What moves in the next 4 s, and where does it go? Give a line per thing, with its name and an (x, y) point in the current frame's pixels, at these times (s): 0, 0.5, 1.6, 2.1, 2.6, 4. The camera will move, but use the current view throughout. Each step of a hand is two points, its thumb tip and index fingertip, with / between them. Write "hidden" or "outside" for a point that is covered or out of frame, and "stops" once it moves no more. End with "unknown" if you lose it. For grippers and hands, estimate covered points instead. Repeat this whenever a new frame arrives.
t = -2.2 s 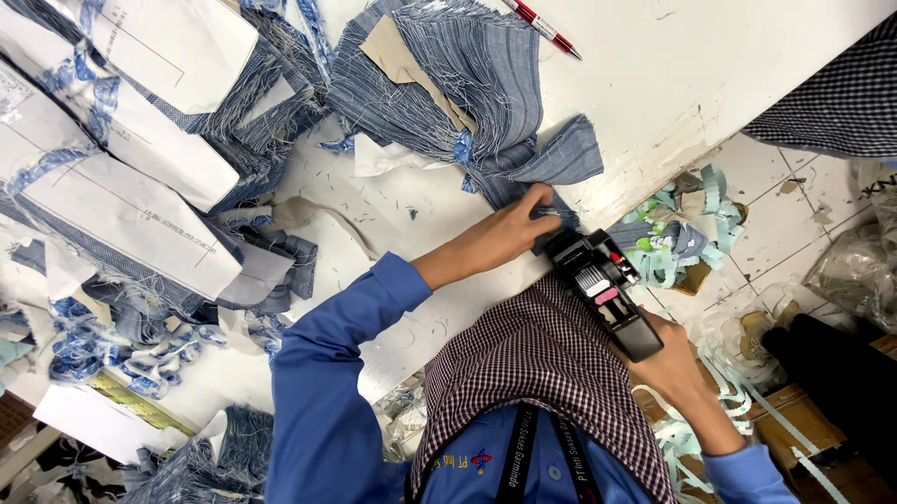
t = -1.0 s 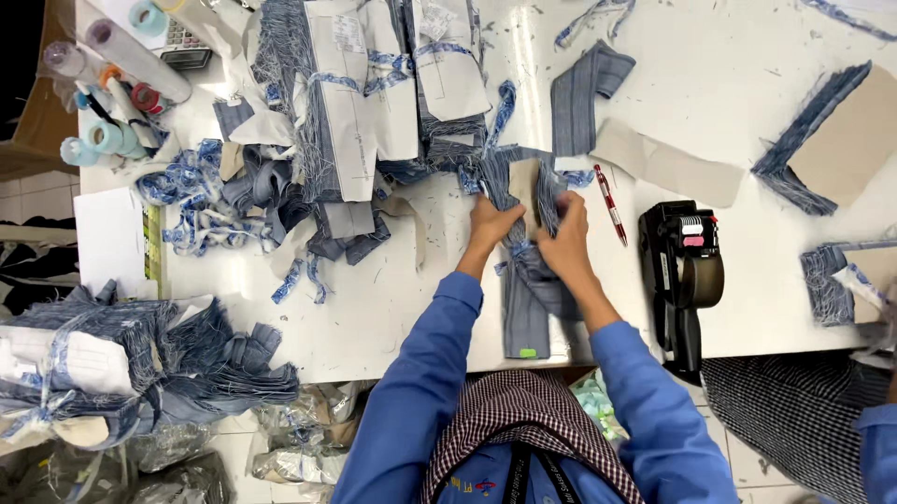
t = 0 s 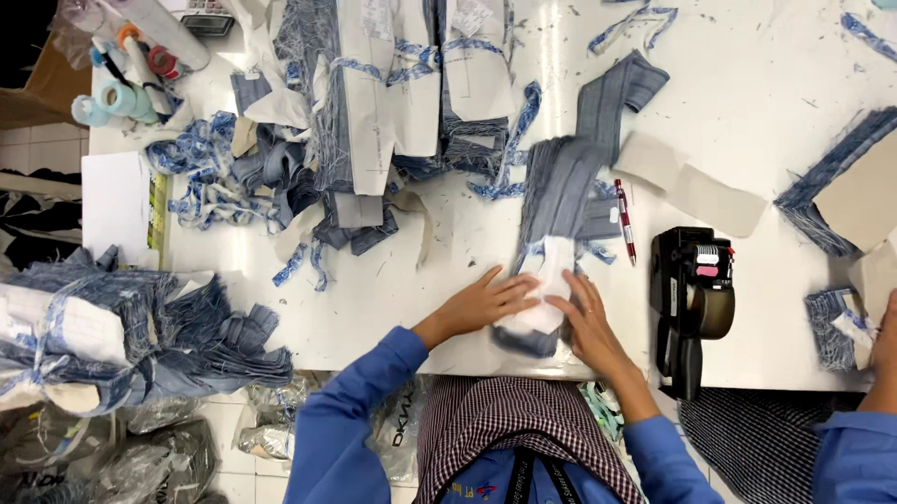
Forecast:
narrow tied denim bundle with paper pattern: (552, 249) (552, 249) (548, 242) (537, 211) stops
red pen: (625, 221) (624, 244) (579, 316) (602, 239) stops
loose striped denim piece: (614, 98) (614, 98) (614, 98) (614, 98) (577, 90) hidden
beige fabric piece: (690, 185) (690, 185) (690, 185) (690, 185) (674, 147) hidden
left hand: (507, 307)/(543, 306) (562, 318)/(529, 303) (548, 326)/(540, 256) (556, 320)/(541, 249) (563, 304)/(546, 240) (327, 280)/(296, 259)
right hand: (578, 336)/(546, 300) (622, 288)/(636, 250) (555, 306)/(553, 299) (618, 157)/(674, 144) (631, 107)/(625, 88) (372, 247)/(407, 209)

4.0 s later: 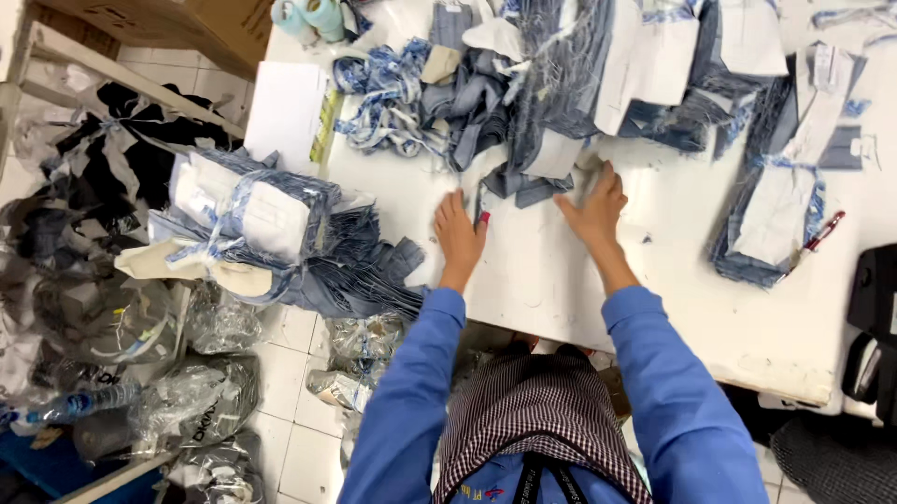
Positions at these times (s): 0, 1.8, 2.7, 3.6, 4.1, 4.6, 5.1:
long blue-and-white tie strip: hidden (592, 223) (602, 188) stops
large folded frayed denim bundle: (558, 77) (558, 77) (558, 77) (562, 52) (542, 67) (525, 55) (467, 73)
thin tied denim stack with long paper pattern: (617, 63) (617, 63) (617, 63) (619, 34) (546, 19) outside (423, 19)
left hand: (484, 232)/(460, 204) (452, 220)/(424, 202) (503, 232)/(508, 211) (565, 13)/(536, 43) outside/(523, 19) outside/(500, 8) (426, 13)/(419, 46)
right hand: (561, 203)/(612, 171) (788, 309)/(827, 308) (644, 247)/(655, 229) (609, 1)/outside (543, 16)/outside outside (440, 35)/(465, 1)

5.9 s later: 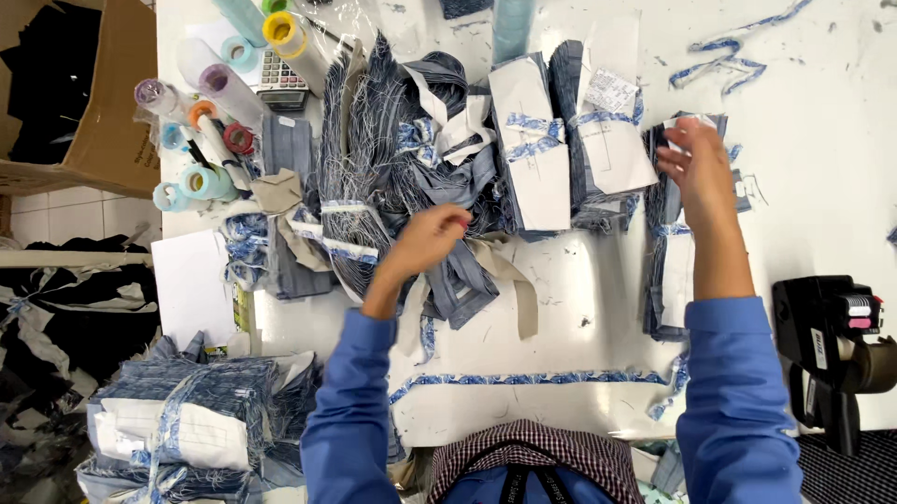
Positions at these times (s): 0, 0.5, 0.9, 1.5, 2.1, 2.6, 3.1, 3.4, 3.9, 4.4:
pair of tied denim stacks with paper patterns: (572, 133) (573, 130) (578, 195) (593, 269) (628, 300) (620, 428) (611, 353) (610, 367) (645, 366) (645, 366)
large folded frayed denim bundle: (357, 182) (357, 182) (357, 182) (357, 182) (357, 182) (357, 182) (357, 182) (357, 182) (357, 182) (378, 171)
left hand: (450, 232)/(465, 218) (547, 166)/(521, 179) (541, 234)/(511, 239) (534, 275)/(510, 276) (592, 315)/(521, 300) (560, 419)/(536, 384) (574, 350)/(532, 327) (591, 380)/(536, 325) (441, 287)/(354, 278) (383, 252)/(327, 225)
right hand: (693, 132)/(676, 134) (635, 108)/(602, 133) (622, 123)/(599, 143) (639, 225)/(630, 229) (652, 272)/(647, 269) (621, 324)/(625, 316) (659, 353)/(664, 341) (637, 397)/(682, 355) (681, 379)/(704, 348) (366, 212)/(300, 211)

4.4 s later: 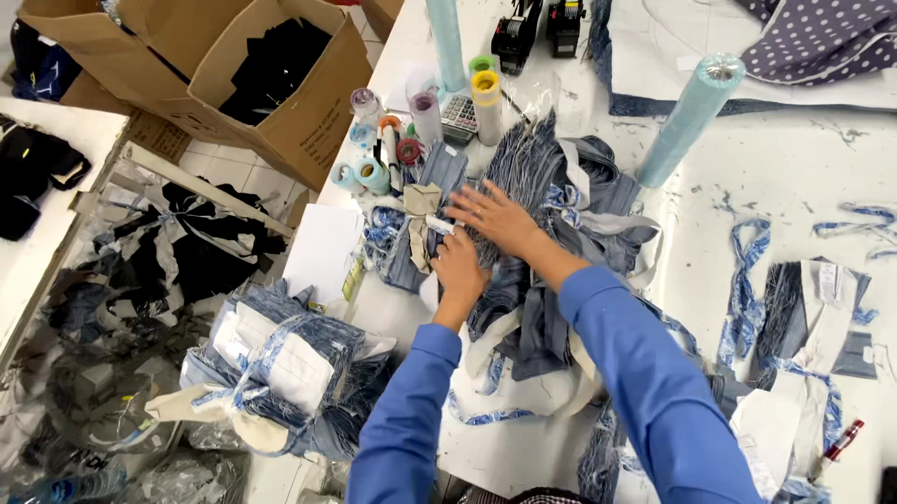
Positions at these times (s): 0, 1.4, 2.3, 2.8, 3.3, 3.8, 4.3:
long blue-and-white tie strip: (493, 416) (493, 416) (493, 416) (549, 416) (665, 465) outside outside
large folded frayed denim bundle: (507, 210) outside outside stops
left hand: (487, 277)/(454, 236) outside/(645, 500) (566, 408)/(586, 398) (538, 439)/(524, 425) (551, 426)/(540, 448) outside outside
right hand: (492, 237)/(448, 214) (731, 463)/(762, 437) outside/(785, 488) outside outside outside outside/(733, 492)

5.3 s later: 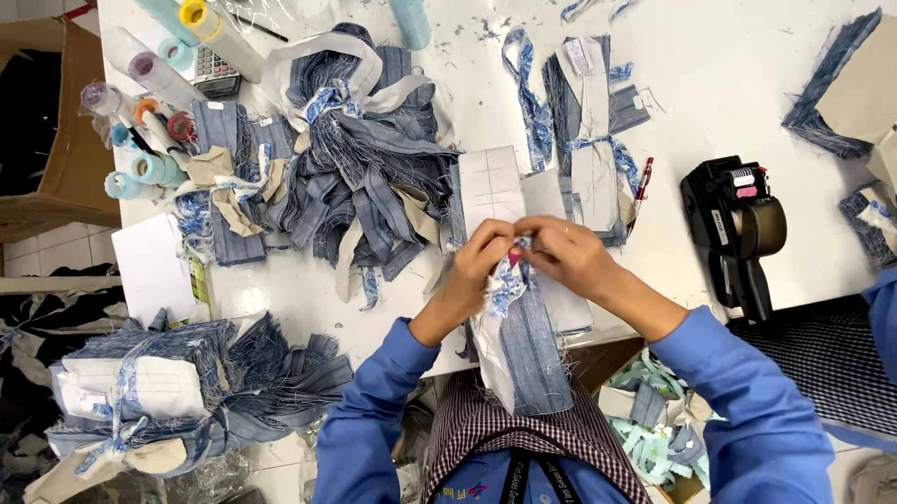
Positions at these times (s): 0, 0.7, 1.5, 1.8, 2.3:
long blue-and-white tie strip: (510, 273) (527, 263) (546, 291) (536, 282) (532, 259)
left hand: (527, 258)/(519, 262) (493, 291)/(487, 289) (533, 322)/(536, 320) (507, 315)/(515, 314) (501, 270)/(501, 289)
right hand: (525, 251)/(533, 257) (580, 247)/(579, 243) (645, 205)/(641, 220) (639, 200)/(637, 205) (665, 166)/(667, 203)

